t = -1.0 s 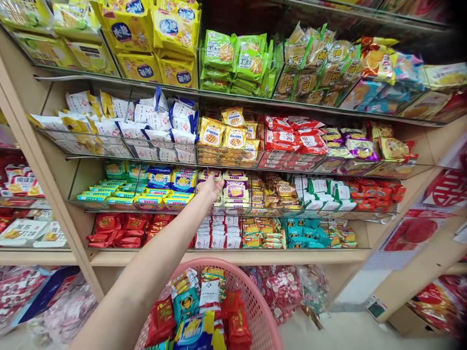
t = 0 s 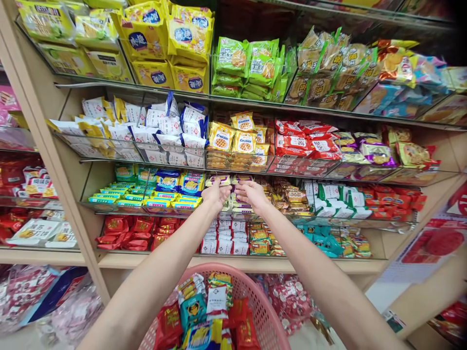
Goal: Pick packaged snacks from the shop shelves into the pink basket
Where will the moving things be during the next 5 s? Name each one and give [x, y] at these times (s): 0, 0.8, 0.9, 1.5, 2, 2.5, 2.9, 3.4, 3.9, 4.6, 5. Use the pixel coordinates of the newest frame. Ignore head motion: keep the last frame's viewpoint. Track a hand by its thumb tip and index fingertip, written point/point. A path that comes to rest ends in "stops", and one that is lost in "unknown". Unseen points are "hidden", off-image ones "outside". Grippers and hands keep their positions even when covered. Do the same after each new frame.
purple and cream cracker packet: [221, 185] [220, 316] outside outside outside outside outside outside outside outside outside
left hand: [220, 179]/[225, 183] [209, 305]/[211, 310] [201, 336]/[203, 329] outside outside outside outside outside outside outside outside
right hand: [239, 186]/[239, 183] [228, 313]/[223, 300] outside/[220, 342] outside outside outside outside outside outside outside outside

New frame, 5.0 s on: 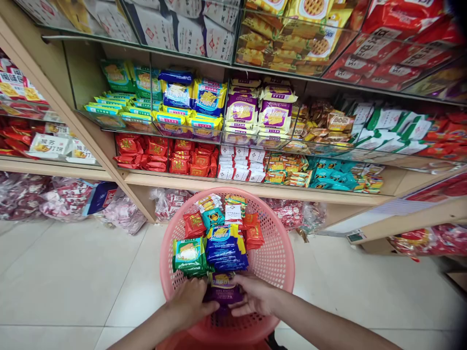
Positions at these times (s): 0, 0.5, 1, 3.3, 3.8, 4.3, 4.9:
purple and cream cracker packet: [275, 117] [275, 117] [275, 117] [273, 114] [282, 100] [277, 146] [237, 239]
left hand: [215, 305]/[212, 292] [218, 303]/[215, 293] [214, 286]/[203, 291] unknown
right hand: [228, 281]/[228, 281] [230, 287]/[226, 284] [229, 284]/[224, 281] [302, 85]/[296, 91] [311, 83]/[309, 90] [320, 124]/[313, 135] [255, 213]/[254, 218]

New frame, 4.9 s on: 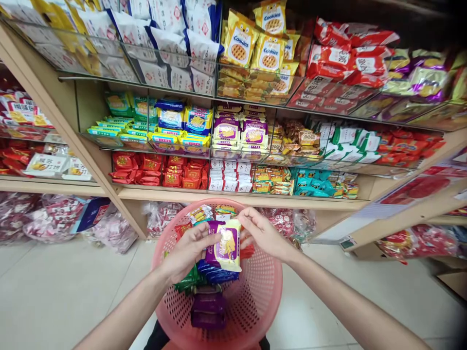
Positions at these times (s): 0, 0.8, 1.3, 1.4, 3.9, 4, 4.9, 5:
purple and cream cracker packet: [224, 244] [249, 285] [247, 292] [246, 292] hidden hidden hidden hidden
left hand: [224, 235]/[225, 228] [235, 257]/[231, 242] [221, 245]/[222, 237] [222, 245]/[223, 238] [224, 240]/[225, 243] stops
right hand: [238, 218]/[239, 223] [250, 279]/[246, 268] [245, 287]/[243, 280] [243, 289]/[242, 282] [248, 134]/[245, 115] [248, 137]/[244, 114] [251, 136]/[243, 118] [252, 133]/[245, 113]

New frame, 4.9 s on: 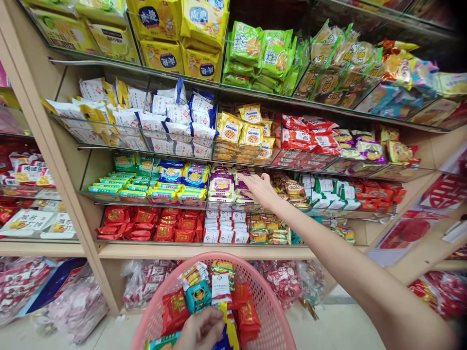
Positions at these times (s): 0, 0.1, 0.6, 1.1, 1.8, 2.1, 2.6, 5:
purple and cream cracker packet: [244, 186] [245, 185] [258, 266] outside outside outside outside hidden
left hand: [223, 325]/[226, 325] [226, 325]/[228, 323] [243, 300]/[240, 281] [258, 338]/[256, 332] outside outside outside [227, 191]/[233, 171]
right hand: [246, 190]/[238, 175] [247, 188]/[239, 172] [255, 264]/[268, 223] outside/[251, 309] outside outside outside unknown

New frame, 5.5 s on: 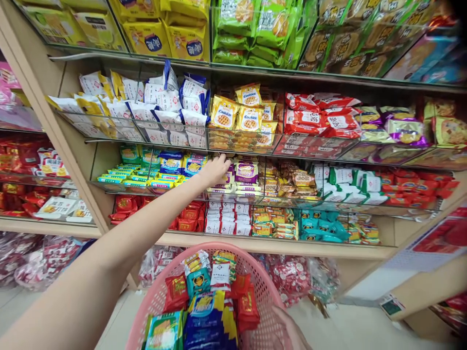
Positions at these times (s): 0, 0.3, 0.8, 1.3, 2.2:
purple and cream cracker packet: [221, 175] [224, 171] [258, 314] outside outside
left hand: [225, 180]/[228, 166] [230, 179]/[231, 165] [269, 321]/[260, 297] outside/[250, 323] [137, 312]/[147, 300]

